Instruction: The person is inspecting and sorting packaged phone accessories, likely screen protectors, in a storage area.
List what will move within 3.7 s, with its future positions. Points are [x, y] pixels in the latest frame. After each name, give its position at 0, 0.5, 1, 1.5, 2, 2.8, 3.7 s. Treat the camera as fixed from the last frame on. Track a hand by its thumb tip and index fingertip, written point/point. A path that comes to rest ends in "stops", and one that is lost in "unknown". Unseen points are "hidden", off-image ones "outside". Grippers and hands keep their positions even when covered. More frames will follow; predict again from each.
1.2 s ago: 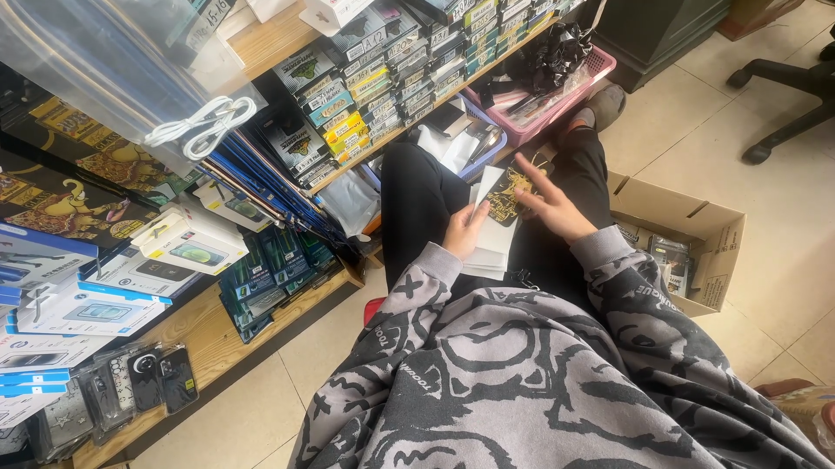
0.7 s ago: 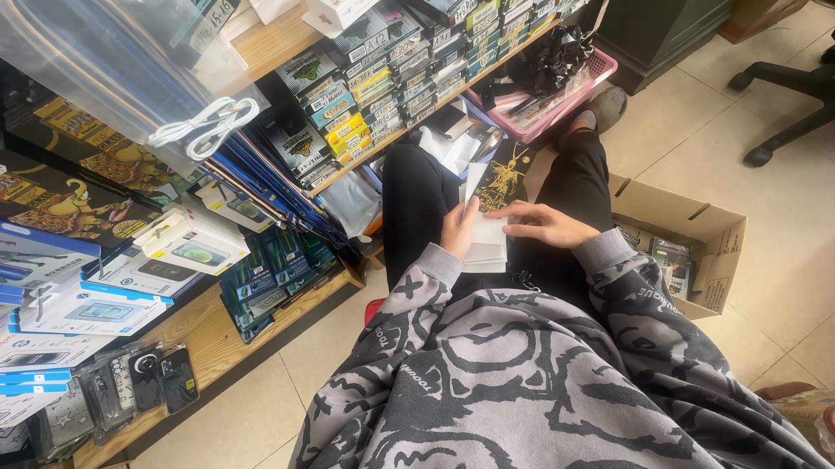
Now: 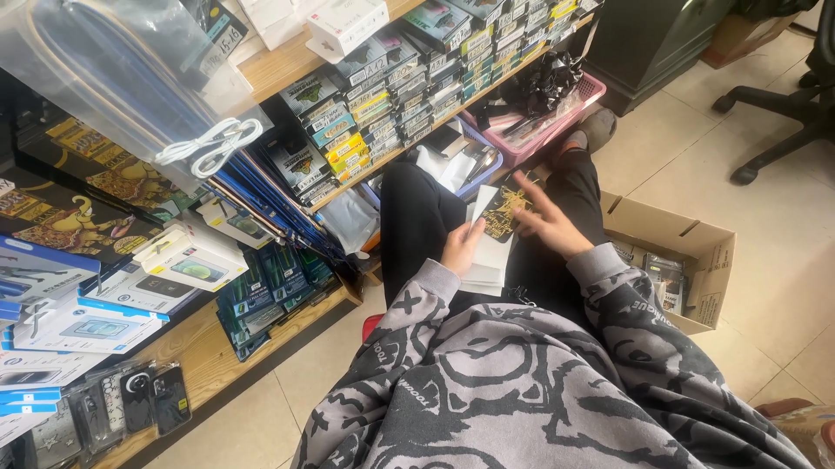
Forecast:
black and gold screen protector pack: [509, 208] [508, 199] [511, 203] [514, 208] [522, 209] [541, 181] [526, 200]
right hand: [513, 210]/[517, 175] [503, 223]/[492, 213] [501, 222]/[495, 198] [526, 198]/[540, 165] [521, 201]/[521, 198] [548, 180]/[548, 180] [518, 207]/[528, 180]

